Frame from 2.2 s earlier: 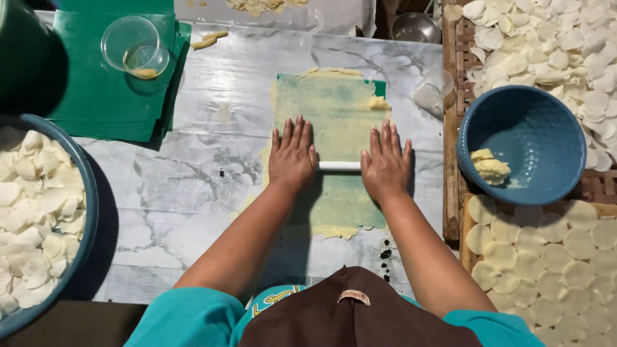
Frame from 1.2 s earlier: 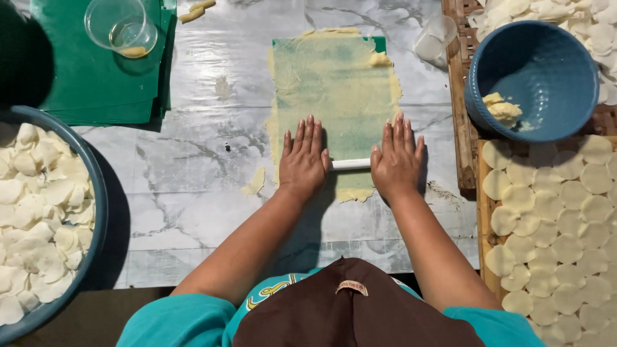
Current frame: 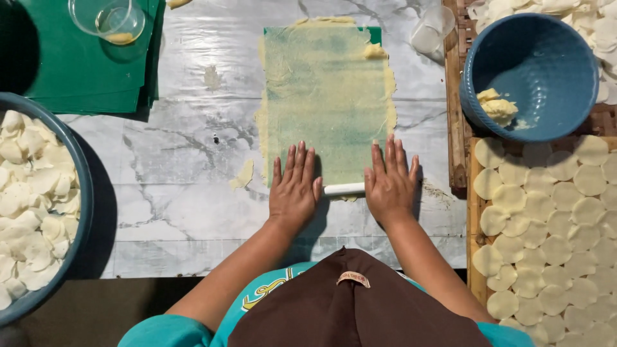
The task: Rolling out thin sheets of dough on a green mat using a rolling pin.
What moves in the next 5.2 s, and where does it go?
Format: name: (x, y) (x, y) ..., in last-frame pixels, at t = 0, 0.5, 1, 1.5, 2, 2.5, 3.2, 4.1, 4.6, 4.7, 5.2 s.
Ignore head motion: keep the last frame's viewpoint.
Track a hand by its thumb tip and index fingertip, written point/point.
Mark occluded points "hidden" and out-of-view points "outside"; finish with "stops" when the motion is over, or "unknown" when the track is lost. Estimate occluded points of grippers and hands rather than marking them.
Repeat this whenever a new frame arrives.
white rolling pin: (344, 189) (349, 163) (352, 57) (349, 59) (348, 46) (347, 46) (335, 23) (346, 44) (344, 20) (343, 17) (343, 25)
left hand: (321, 179)/(312, 149) (313, 167)/(326, 154) (322, 59)/(331, 48) (328, 69)/(325, 42) (331, 24)/(319, 5) (331, 47)/(321, 23) (329, 31)/(324, 17) (326, 22)/(316, 5) outside outside (323, 30)/(320, 22)
right hand: (365, 170)/(374, 144) (388, 175)/(379, 157) (381, 68)/(384, 38) (360, 73)/(383, 41) (354, 33)/(380, 7) (354, 54)/(383, 24) outside (354, 30)/(367, 4) outside outside (352, 36)/(351, 25)

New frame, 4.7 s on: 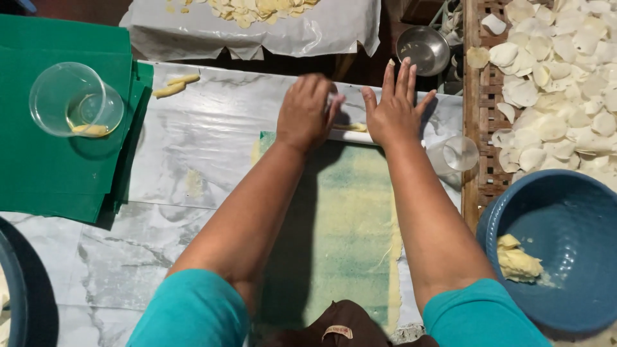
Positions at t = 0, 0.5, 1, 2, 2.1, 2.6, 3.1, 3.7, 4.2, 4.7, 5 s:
white rolling pin: (353, 136) (351, 145) (347, 147) (296, 162) (294, 157) (287, 147) (290, 144) (290, 163) (290, 147) (288, 135) (286, 144)
left hand: (342, 97)/(331, 91) (328, 147)/(326, 140) (250, 224)/(247, 210) (257, 129)/(245, 100) (256, 119)/(242, 91) (255, 105)/(239, 74) (251, 128)/(236, 99) (251, 158)/(238, 128) (256, 125)/(247, 98) (250, 115)/(247, 84) (249, 133)/(243, 103)
right hand: (365, 86)/(393, 62) (361, 158)/(361, 144) (362, 163)/(356, 147) (292, 140)/(301, 109) (287, 131)/(301, 99) (297, 135)/(312, 106) (287, 123)/(312, 93) (292, 177)/(308, 139) (309, 148)/(312, 136) (300, 140)/(314, 103) (297, 160)/(315, 127)

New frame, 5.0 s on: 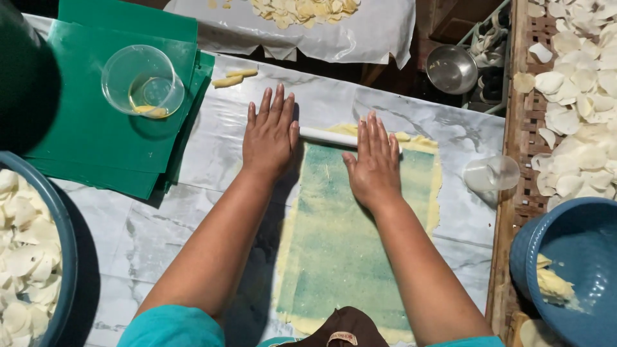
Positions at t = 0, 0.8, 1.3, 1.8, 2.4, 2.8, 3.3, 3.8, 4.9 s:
white rolling pin: (331, 138) (316, 174) (328, 246) (332, 262) (331, 276) (328, 306) (329, 310) (322, 340) (409, 317)
left hand: (296, 125)/(292, 96) (277, 163)/(280, 150) (292, 225)/(290, 201) (304, 227)/(300, 194) (302, 217)/(294, 185) (297, 266)/(293, 232) (304, 247)/(292, 214) (292, 307)/(280, 272) (320, 247)/(364, 214)
right hand: (342, 154)/(361, 124) (351, 186)/(346, 166) (365, 238)/(369, 218) (355, 245)/(372, 218) (361, 230)/(382, 204) (357, 280)/(369, 250) (358, 259)/(376, 231) (346, 329)/(360, 296) (373, 335)/(383, 285)

